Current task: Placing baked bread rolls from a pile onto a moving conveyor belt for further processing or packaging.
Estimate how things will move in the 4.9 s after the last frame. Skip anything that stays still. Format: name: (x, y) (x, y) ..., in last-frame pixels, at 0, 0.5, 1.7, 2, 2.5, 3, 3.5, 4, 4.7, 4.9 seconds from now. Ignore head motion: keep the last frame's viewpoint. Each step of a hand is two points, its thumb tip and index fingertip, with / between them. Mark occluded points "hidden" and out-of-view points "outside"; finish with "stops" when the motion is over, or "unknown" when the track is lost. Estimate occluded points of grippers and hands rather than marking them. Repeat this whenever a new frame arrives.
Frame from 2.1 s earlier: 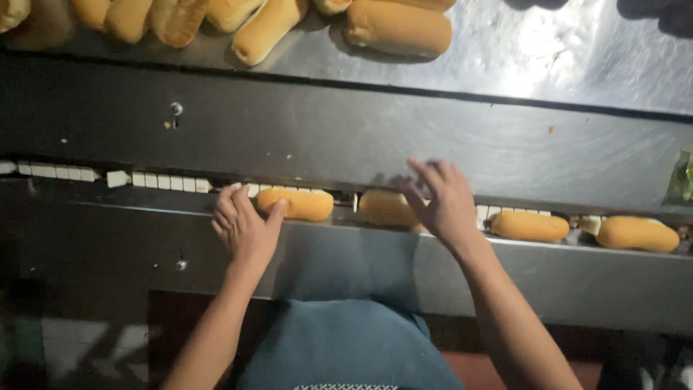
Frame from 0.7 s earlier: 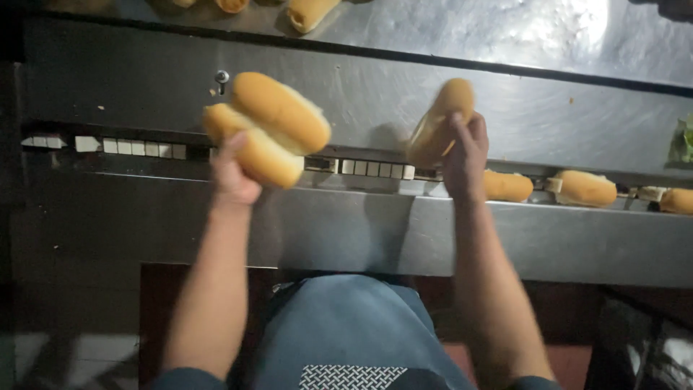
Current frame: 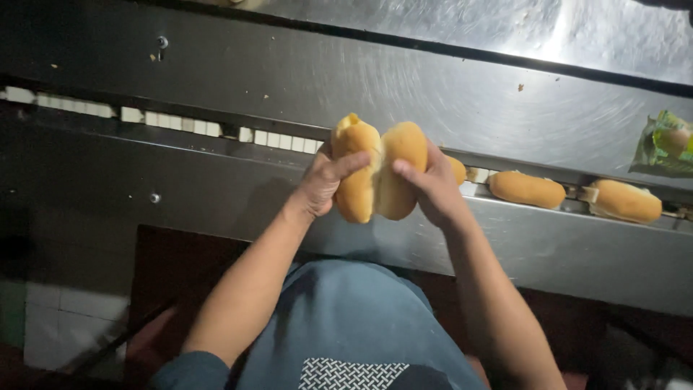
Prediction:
golden bread roll: (355, 168) (254, 136) (319, 96) (319, 96) (319, 96) (319, 96) (319, 96) (319, 96) hidden hidden
golden bread roll: (401, 168) (360, 159) (500, 164) (500, 164) (500, 164) (500, 164) (500, 164) hidden hidden hidden
golden bread roll: hidden hidden outside (179, 46) (212, 139) (397, 113) stops
golden bread roll: hidden hidden hidden outside (316, 153) (486, 126) stops
golden bread roll: hidden hidden hidden hidden hidden hidden (457, 17) (358, 136) (643, 172) (643, 172)
golden bread roll: hidden hidden hidden outside outside outside (274, 31) (148, 56) (282, 153) (193, 114)
golden bread roll: hidden hidden hidden outside outside outside outside (189, 46) (320, 166) (350, 150)
left hand: (367, 161)/(357, 137) (228, 126)/(199, 129) (273, 17)/outside (232, 90)/(238, 88) (252, 161)/(258, 141) (279, 59)/(265, 4) (287, 55)/(272, 14) (142, 47)/(162, 34) (292, 150)/(299, 129) (182, 104)/(208, 102)
right hand: (402, 161)/(404, 131) (350, 175)/(349, 141) unknown

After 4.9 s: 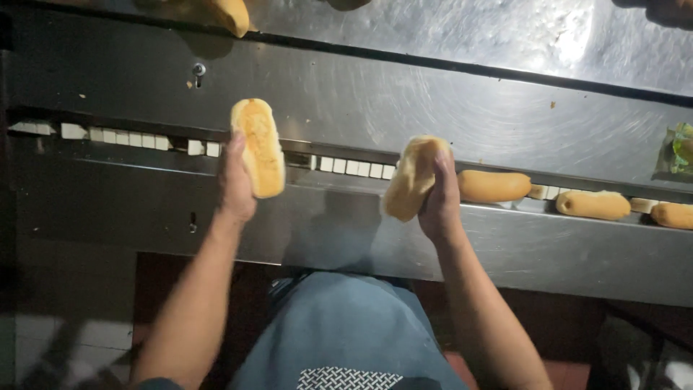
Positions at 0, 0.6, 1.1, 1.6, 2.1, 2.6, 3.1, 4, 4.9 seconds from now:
golden bread roll: (259, 147) (388, 154) (529, 105) (529, 105) (529, 105) (529, 105) (529, 105) hidden hidden
golden bread roll: (415, 177) (648, 88) (648, 88) (648, 88) (648, 88) (648, 88) (648, 88) hidden hidden
golden bread roll: hidden hidden hidden (499, 9) (336, 111) (476, 142) stops
golden bread roll: hidden hidden hidden outside (428, 141) (582, 157) stops
golden bread roll: hidden hidden hidden hidden hidden hidden outside (262, 148) (409, 151)
golden bread roll: hidden hidden outside outside outside outside (462, 53) (384, 164) (516, 163)
golden bread roll: hidden hidden hidden hidden hidden hidden hidden (365, 19) (338, 62)
left hand: (237, 135)/(255, 129) (389, 152)/(385, 123) outside (500, 68)/(544, 12) (284, 146)/(259, 122) (341, 149)/(323, 123) (429, 11)/outside (245, 163)/(226, 138) (321, 59)/(313, 47)
right hand: (443, 151)/(432, 143) (476, 134)/(487, 117) outside (559, 51)/(553, 51) (410, 188)/(416, 150) (459, 162)/(467, 140) (454, 98)/(473, 47) (400, 190)/(396, 168) (425, 57)/(423, 49)

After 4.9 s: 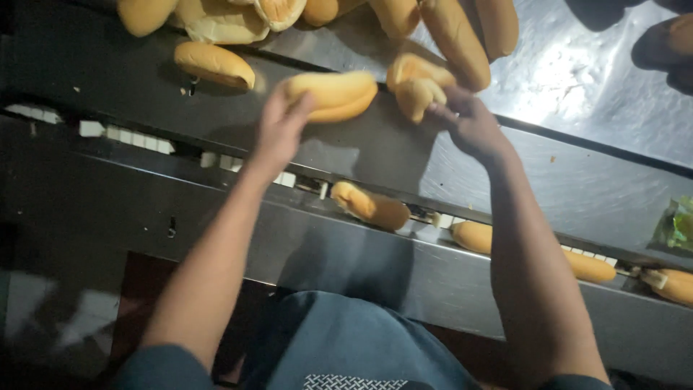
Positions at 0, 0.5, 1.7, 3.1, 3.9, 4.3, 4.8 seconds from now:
golden bread roll: (330, 95) (179, 160) (374, 219) (374, 219) hidden hidden hidden
golden bread roll: (414, 95) (398, 131) (447, 230) (407, 222) (482, 250) stops
golden bread roll: (427, 74) (396, 155) (565, 284) (600, 318) (600, 318) (600, 318) hidden
golden bread roll: (457, 41) (457, 41) (457, 41) (461, 84) (348, 234) (409, 239) (530, 226)
golden bread roll: (214, 65) (214, 65) (214, 65) (214, 65) (230, 164) (353, 217) (459, 211)
left hand: (311, 93)/(305, 78) (143, 148)/(146, 145) (445, 209)/(422, 193) (404, 230)/(392, 208) (276, 162)/(253, 132) (371, 222)/(366, 199) (403, 45)/(389, 10)
right hand: (420, 102)/(421, 91) (442, 146)/(422, 142) (511, 228)/(522, 213) (459, 111)/(468, 105) (400, 233)/(404, 207) (441, 238)/(443, 214) (473, 25)/(494, 27)

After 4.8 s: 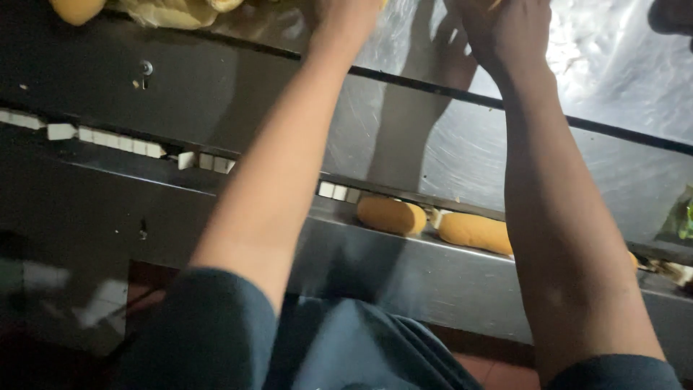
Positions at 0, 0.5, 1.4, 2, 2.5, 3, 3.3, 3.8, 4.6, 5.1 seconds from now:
golden bread roll: hidden (259, 148) (321, 236) (510, 304) (510, 304) (510, 304) (510, 304) (510, 304) (510, 304) hidden
golden bread roll: hidden (344, 120) (429, 263) (637, 338) (637, 338) (637, 338) (637, 338) hidden hidden hidden
golden bread roll: hidden (306, 86) (335, 115) (335, 115) (322, 82) (239, 193) (305, 267) (229, 230) (465, 287) (465, 287)
golden bread roll: hidden (322, 47) (355, 85) (355, 85) (330, 46) (278, 157) (362, 249) (411, 216) (580, 303) (580, 303)
golden bread roll: hidden hidden (692, 324) (634, 328) (504, 264) (362, 231) outside stops
golden bread roll: hidden hidden hidden hidden hidden hidden hidden hidden (513, 106) (456, 254)
golden bread roll: hidden hidden hidden hidden hidden hidden hidden hidden (523, 51) (488, 172)
left hand: (376, 14)/outside (306, 155)/(270, 103) (292, 199)/(324, 183) (342, 171)/(340, 123) (318, 111)/(294, 75) (240, 169)/(261, 136) (329, 233)/(353, 210) (245, 162)/(235, 135) (430, 20)/outside (355, 137)/(346, 89)
right hand: outside (379, 131)/(401, 101) (437, 238)/(434, 214) (629, 310)/(678, 325) (465, 265)/(494, 211) (362, 233)/(365, 201) (347, 229)/(358, 204) (405, 211)/(422, 179) (460, 65)/(505, 7) (468, 170)/(507, 141)

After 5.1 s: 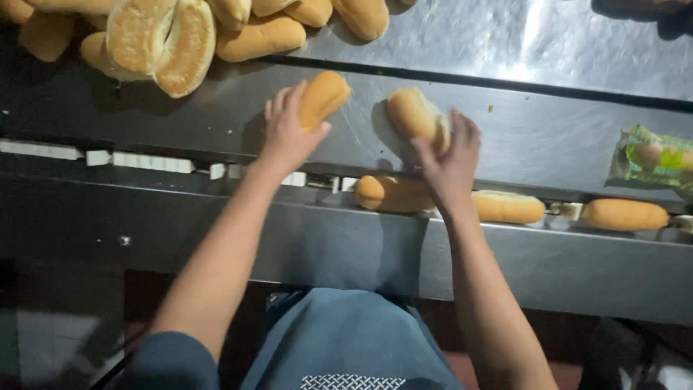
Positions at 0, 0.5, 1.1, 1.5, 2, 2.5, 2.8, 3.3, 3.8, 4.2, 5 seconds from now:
golden bread roll: (321, 100) (112, 207) (254, 178) (357, 257) (357, 257) (357, 257) (357, 257) (357, 257) (357, 257) (357, 257) hidden
golden bread roll: (418, 119) (286, 189) (367, 187) (367, 187) (367, 187) (367, 187) (367, 187) (367, 187) hidden hidden hidden
golden bread roll: hidden hidden hidden hidden (391, 107) (283, 207) (311, 224) stops
golden bread roll: hidden hidden hidden hidden (160, 27) outside outside (88, 197) (276, 203) (334, 228) (334, 228)
golden bread roll: hidden hidden hidden hidden (236, 25) (116, 112) (140, 121) (175, 158) (368, 202) (441, 236) (441, 236)
golden bread roll: (260, 38) (260, 38) (260, 38) (260, 38) (260, 38) (260, 38) (260, 38) (260, 38) (260, 38) (283, 90) (143, 188)
golden bread roll: hidden hidden (356, 11) (349, 11) (372, 102) (372, 102) (372, 102) (372, 102) (372, 102) (372, 102) (236, 205)
left hand: (318, 124)/(303, 82) (219, 195)/(212, 159) (301, 192)/(299, 160) (320, 3)/outside (235, 7)/outside (133, 54)/(161, 13) (125, 111)/(148, 76) (210, 191)/(194, 165) (292, 200)/(295, 174) (305, 119)/(303, 72) (199, 188)/(190, 157)
right hand: (424, 143)/(454, 112) (337, 202)/(341, 163) (380, 149)/(373, 119) (355, 39)/outside (417, 145)/(422, 134) (349, 198)/(345, 172) (238, 143)/(256, 93) (312, 170)/(313, 113) (401, 210)/(397, 181) (386, 138)/(408, 96) (296, 209)/(288, 177)

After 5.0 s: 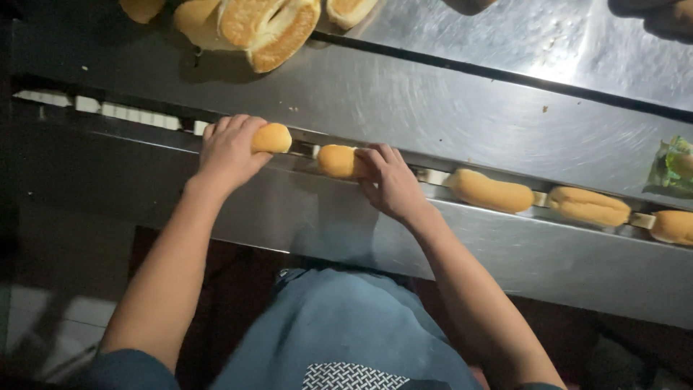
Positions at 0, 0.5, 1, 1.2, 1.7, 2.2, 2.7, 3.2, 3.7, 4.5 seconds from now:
golden bread roll: (263, 136) (387, 123) (387, 123) (387, 123) (387, 123) (387, 123) (387, 123) (387, 123) (387, 123) hidden
golden bread roll: (346, 161) outside outside outside outside outside outside outside hidden hidden
golden bread roll: (351, 11) (351, 11) outside (420, 26) (434, 83) (448, 153) outside stops
golden bread roll: (284, 38) (284, 38) (263, 68) (284, 35) (265, 90) (318, 117) (374, 180) (320, 158) (388, 166) (495, 182)
golden bread roll: (247, 16) (247, 16) (250, 19) (272, 21) (254, 38) (340, 74) (383, 79) (408, 175) (486, 183) (583, 204)
golden bread roll: hidden hidden hidden outside outside outside outside outside outside (305, 114)
golden bread roll: hidden hidden hidden hidden (550, 32) (550, 32) (550, 32) (550, 32) (550, 32) (432, 159)
left hand: (270, 158)/(266, 127) (321, 111)/(314, 77) (319, 39)/(324, 29) (317, 52)/(323, 42) (243, 76)/(229, 68) (296, 114)/(288, 96) (357, 173)/(358, 139) (309, 159)/(300, 139) (368, 172)/(366, 153) (322, 128)/(311, 100)
right hand: (362, 186)/(359, 155) (404, 147)/(406, 116) (359, 47)/(360, 16) (420, 59)/(428, 49) (436, 122)/(443, 89) (406, 148)/(413, 132) (369, 85)/(399, 85) (419, 196)/(421, 161) (489, 200)/(489, 173) (438, 169)/(436, 146)

